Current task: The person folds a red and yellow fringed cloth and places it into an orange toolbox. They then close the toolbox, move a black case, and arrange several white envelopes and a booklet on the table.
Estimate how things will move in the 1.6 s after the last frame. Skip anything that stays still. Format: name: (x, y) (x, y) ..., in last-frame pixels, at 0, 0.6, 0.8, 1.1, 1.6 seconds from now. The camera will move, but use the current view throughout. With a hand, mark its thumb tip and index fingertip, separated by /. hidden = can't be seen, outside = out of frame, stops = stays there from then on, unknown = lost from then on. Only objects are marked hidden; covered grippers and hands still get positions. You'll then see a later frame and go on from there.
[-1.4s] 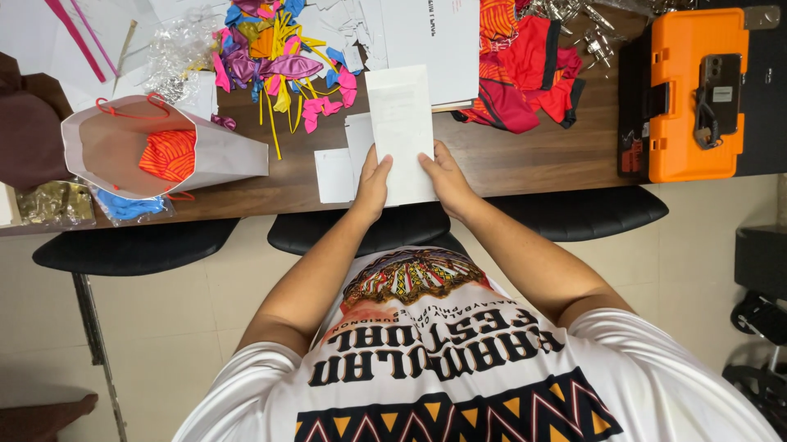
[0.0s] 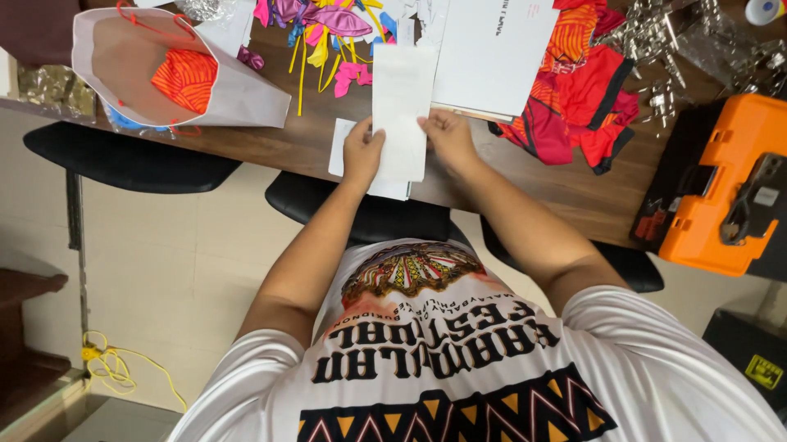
long white envelope: (401, 113) (410, 131) (409, 135) stops
left hand: (384, 133)/(382, 115) (388, 146)/(388, 135) (388, 151)/(388, 139) (392, 153)/(389, 142) (388, 154)/(384, 144)
right hand: (420, 118)/(414, 118) (429, 145)/(432, 134) (428, 150)/(431, 138) stops

